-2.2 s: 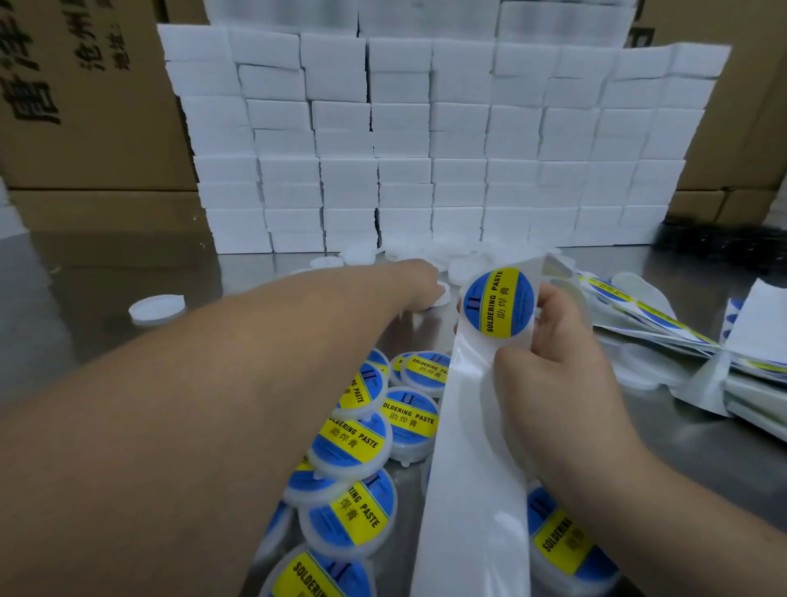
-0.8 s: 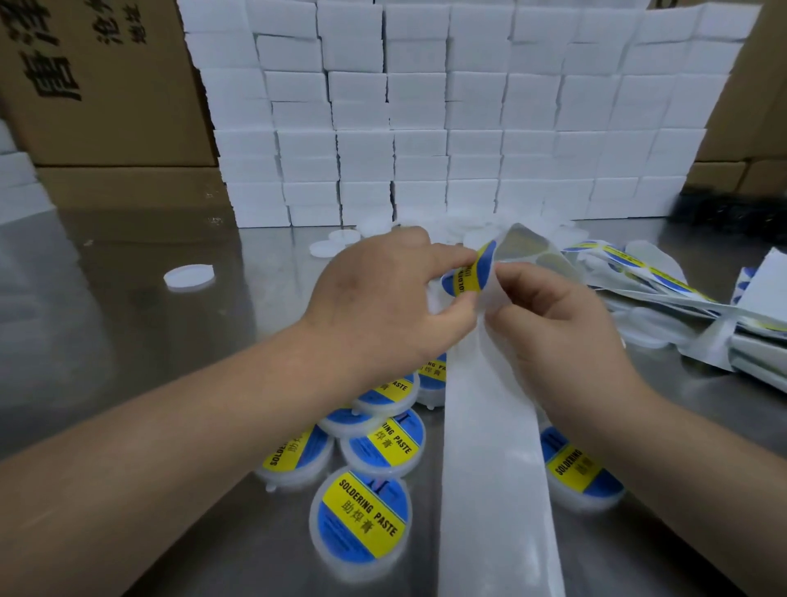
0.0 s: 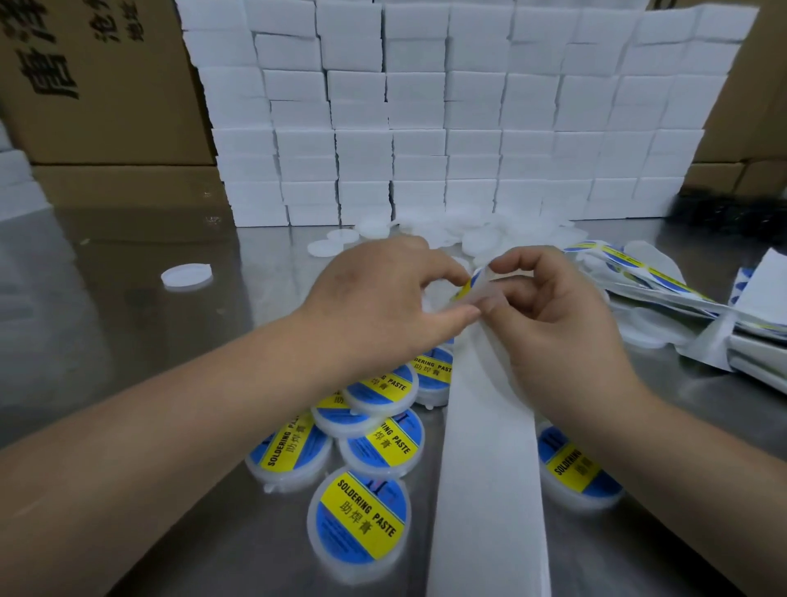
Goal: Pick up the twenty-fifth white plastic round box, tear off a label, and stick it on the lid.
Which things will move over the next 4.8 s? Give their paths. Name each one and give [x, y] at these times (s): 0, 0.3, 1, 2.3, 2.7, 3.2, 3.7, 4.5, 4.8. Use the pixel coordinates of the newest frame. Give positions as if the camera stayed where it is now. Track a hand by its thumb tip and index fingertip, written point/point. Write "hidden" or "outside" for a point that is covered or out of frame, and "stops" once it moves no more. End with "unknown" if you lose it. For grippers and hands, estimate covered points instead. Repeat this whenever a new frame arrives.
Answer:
long white label backing strip: [489, 431] [489, 431] [504, 426] [516, 427] [512, 425] [516, 425] stops
white plastic round box: [439, 294] [423, 283] hidden [398, 257] [431, 247] [449, 261] [454, 261] [455, 262] [464, 259]
round blue and yellow label: [469, 286] [470, 286] [464, 246] [480, 251] [454, 264] [458, 261] [456, 263] [458, 265] [466, 263]
left hand: [491, 302]/[474, 273] [479, 290]/[467, 295] [436, 221]/[395, 285] [386, 215]/[383, 236] [421, 239]/[452, 203] [443, 219]/[466, 214] [454, 242]/[465, 212] [452, 246]/[466, 217] [463, 245]/[486, 204]
right hand: [475, 290]/[482, 274] [471, 293]/[471, 259] [514, 290]/[476, 213] [499, 256]/[493, 283] [470, 271]/[468, 285] [477, 267]/[471, 287] [478, 268]/[472, 291] [478, 268]/[472, 292] [484, 268]/[479, 290]

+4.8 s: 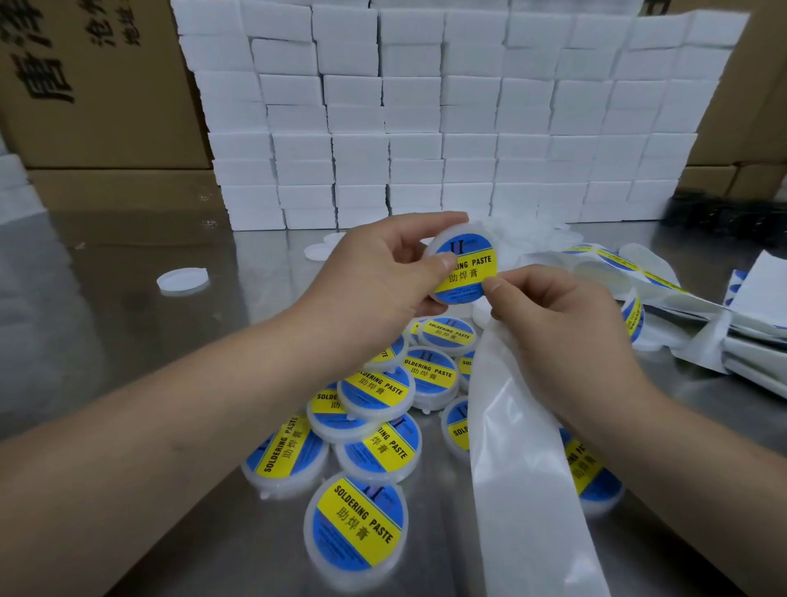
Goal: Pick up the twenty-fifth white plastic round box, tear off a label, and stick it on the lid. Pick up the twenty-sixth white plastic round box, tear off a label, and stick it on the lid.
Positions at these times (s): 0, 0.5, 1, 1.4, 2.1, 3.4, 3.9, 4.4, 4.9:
long white label backing strip: [516, 431] [516, 432] [518, 434] [519, 433] [492, 394] [490, 441] [484, 444] [478, 447] [487, 430]
white plastic round box: [460, 263] [478, 237] [487, 292] [455, 282] [344, 369] stops
round blue and yellow label: [462, 267] [477, 241] [488, 292] [456, 281] hidden [344, 366] stops
round blue and yellow label: hidden hidden hidden hidden hidden [457, 287] [455, 279] [453, 272] [478, 276]
left hand: [459, 249]/[481, 209] [469, 221]/[497, 178] [484, 264]/[522, 245] [445, 244]/[475, 259] [464, 251]/[481, 227] [380, 235]/[399, 228] unknown
right hand: [480, 272]/[475, 294] [492, 251]/[504, 302] [522, 245]/[494, 307] [548, 242]/[491, 301] [538, 265]/[534, 231] [472, 329]/[450, 333] unknown

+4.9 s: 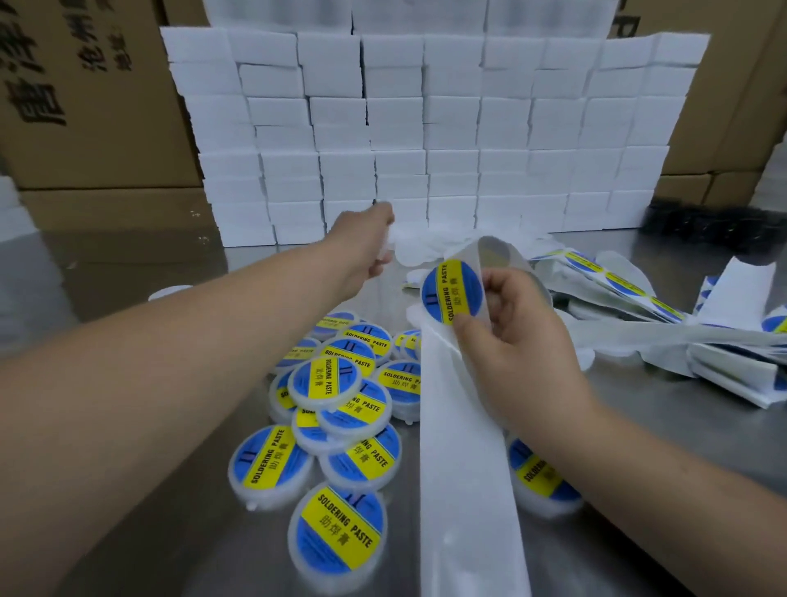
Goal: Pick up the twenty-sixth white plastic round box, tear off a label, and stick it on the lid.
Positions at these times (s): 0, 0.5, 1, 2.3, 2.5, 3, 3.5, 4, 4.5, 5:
long white label backing strip: [462, 437] [459, 440] [450, 451] [457, 444] [465, 446] [466, 443] [465, 448] stops
white plastic round box: [385, 243] [403, 277] [397, 331] [342, 268] [357, 277] [354, 273] [384, 293] [395, 303] [398, 307] [398, 310]
round blue and yellow label: [451, 292] [454, 280] [436, 305] [411, 253] [427, 287] [435, 283] [407, 305] [401, 310] stops
left hand: [388, 214]/[389, 220] [426, 271]/[437, 287] [441, 318]/[450, 305] [388, 234]/[388, 253] [407, 262]/[383, 251] [375, 270]/[365, 250] [384, 241]/[423, 245] [417, 285]/[435, 259] [432, 294]/[437, 268] [429, 293]/[442, 272]
right hand: [449, 308]/[448, 292] [439, 292]/[450, 324] [432, 322]/[413, 325] [460, 316]/[420, 320] [467, 282]/[430, 322] [451, 287]/[448, 318] [431, 317]/[418, 338] [421, 322]/[403, 331] [422, 323]/[409, 351] [422, 323]/[403, 344]

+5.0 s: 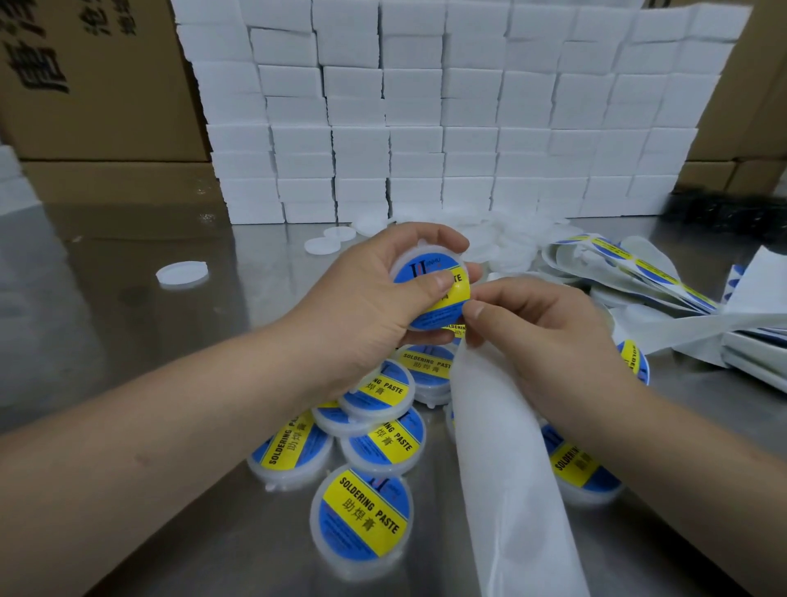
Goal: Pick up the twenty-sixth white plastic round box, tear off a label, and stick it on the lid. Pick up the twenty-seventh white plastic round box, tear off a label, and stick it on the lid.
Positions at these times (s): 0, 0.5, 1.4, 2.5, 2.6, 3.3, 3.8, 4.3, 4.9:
long white label backing strip: [502, 437] [494, 436] [486, 432] [447, 371] [449, 371] [499, 410] [511, 401] stops
white plastic round box: [429, 286] [442, 281] [395, 343] [368, 344] stops
white plastic round box: [445, 299] [445, 299] [445, 299] [445, 299] [445, 299] [445, 299] [445, 299] [463, 295] [427, 223]
round blue and yellow label: [432, 289] [441, 281] [397, 341] [368, 341] stops
round blue and yellow label: hidden hidden hidden hidden hidden [488, 270] [542, 244] [537, 244] [518, 242]
left hand: [460, 270]/[478, 246] [471, 258]/[473, 234] [414, 270]/[405, 301] [421, 217]/[434, 180] [433, 228]/[451, 186] [470, 317]/[492, 291] [433, 253]/[458, 252] [455, 301]/[447, 308] [412, 201]/[434, 206]
right hand: [451, 301]/[436, 322] [480, 276]/[460, 319] [470, 304]/[450, 303] [521, 254]/[479, 276] [541, 242]/[489, 269] [487, 313]/[453, 304] [535, 293]/[498, 242] [530, 300]/[504, 257] [518, 292]/[495, 243]

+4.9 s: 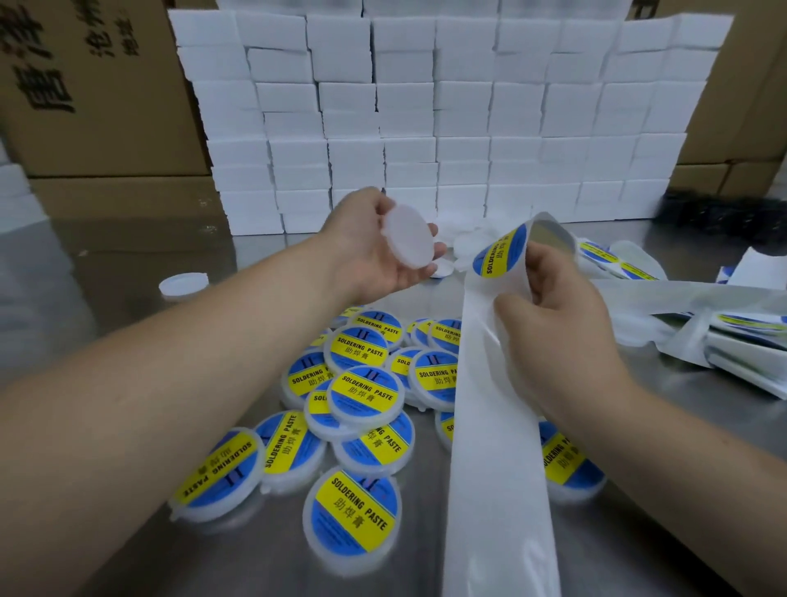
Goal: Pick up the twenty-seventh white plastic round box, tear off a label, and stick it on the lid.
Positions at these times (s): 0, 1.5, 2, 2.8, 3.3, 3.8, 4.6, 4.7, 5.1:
long white label backing strip: [494, 406] [491, 419] [494, 421] [486, 430] [491, 437] stops
white plastic round box: [408, 236] [354, 239] [369, 253] [398, 275] [412, 291] [417, 288] [418, 290] [418, 290] [422, 280]
round blue and yellow label: [500, 251] [418, 233] [449, 267] [433, 281] [420, 290] [424, 286] [424, 289] [424, 289] [426, 278]
left hand: [402, 212]/[423, 217] [401, 210]/[392, 235] [433, 249]/[401, 225] [406, 219]/[434, 213] [434, 245]/[461, 244] [453, 264]/[461, 238] [454, 269]/[466, 243] [454, 270]/[466, 244] [458, 254]/[472, 229]
right hand: [502, 298]/[477, 252] [492, 294]/[475, 195] [499, 253]/[464, 296] [453, 286]/[449, 316] [440, 299]/[423, 302] [447, 297]/[434, 317] [446, 297]/[433, 322] [445, 296]/[432, 323] [455, 281]/[456, 332]

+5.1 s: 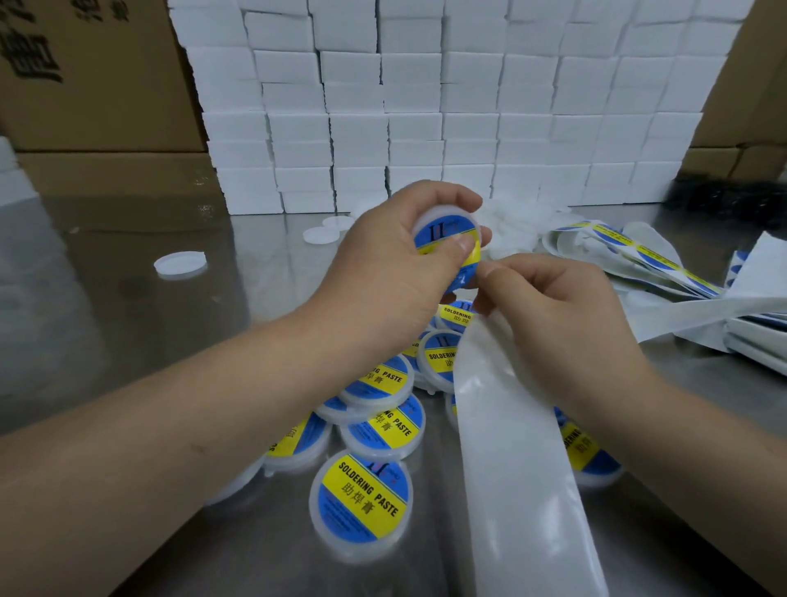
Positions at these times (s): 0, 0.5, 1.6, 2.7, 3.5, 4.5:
long white label backing strip: [509, 425] [500, 430] [497, 417] [447, 373] [425, 376] [408, 377]
white plastic round box: [446, 246] [462, 274] [435, 290] hidden [446, 339] [446, 339]
round blue and yellow label: [448, 247] [464, 270] [437, 285] hidden [440, 337] [440, 337]
left hand: [475, 228]/[494, 198] [466, 205]/[490, 235] [466, 264]/[459, 245] [462, 223]/[481, 248] [445, 190]/[437, 199] [556, 242]/[525, 275]
right hand: [470, 257]/[470, 312] [475, 267]/[467, 306] [481, 270]/[477, 256] [477, 307]/[462, 234] [554, 241]/[526, 275] [489, 265]/[481, 277]

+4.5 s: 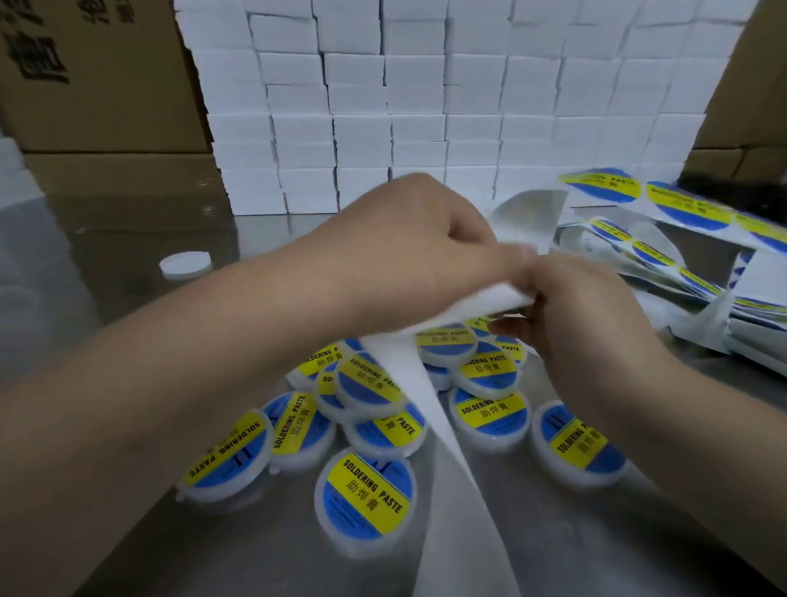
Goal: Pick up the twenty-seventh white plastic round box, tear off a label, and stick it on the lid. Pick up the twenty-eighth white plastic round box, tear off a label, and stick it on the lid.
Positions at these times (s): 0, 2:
long white label backing strip: [412, 375] [515, 359]
left hand: [559, 242]/[528, 275] [437, 258]/[448, 257]
right hand: [492, 265]/[484, 278] [516, 261]/[490, 259]

